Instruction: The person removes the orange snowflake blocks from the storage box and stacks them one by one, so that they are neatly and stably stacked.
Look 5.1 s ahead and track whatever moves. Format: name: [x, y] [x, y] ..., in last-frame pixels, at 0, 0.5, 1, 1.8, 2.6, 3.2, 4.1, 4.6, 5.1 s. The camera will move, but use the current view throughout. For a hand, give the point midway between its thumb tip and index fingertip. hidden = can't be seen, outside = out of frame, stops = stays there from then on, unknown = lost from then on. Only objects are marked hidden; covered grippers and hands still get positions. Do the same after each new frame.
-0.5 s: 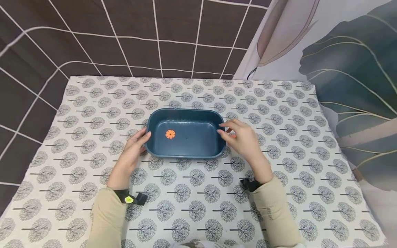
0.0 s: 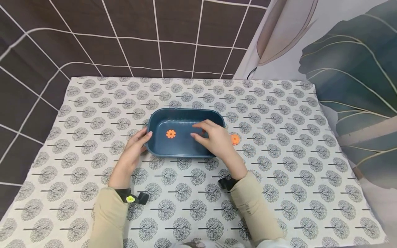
orange snowflake block: [171, 134] [171, 134] [171, 134] [170, 133] [172, 134] [172, 136] [173, 134] [186, 137] [204, 139]
right hand: [194, 131] [174, 134] [169, 136] [169, 134] [171, 136] [172, 136] [172, 135] [186, 137] [204, 140]

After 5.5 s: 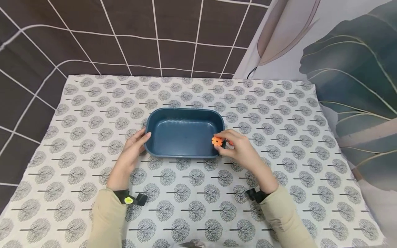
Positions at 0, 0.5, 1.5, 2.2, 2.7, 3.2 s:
orange snowflake block: [218, 141] [232, 139] stops
right hand: [217, 143] [232, 140] [236, 139] stops

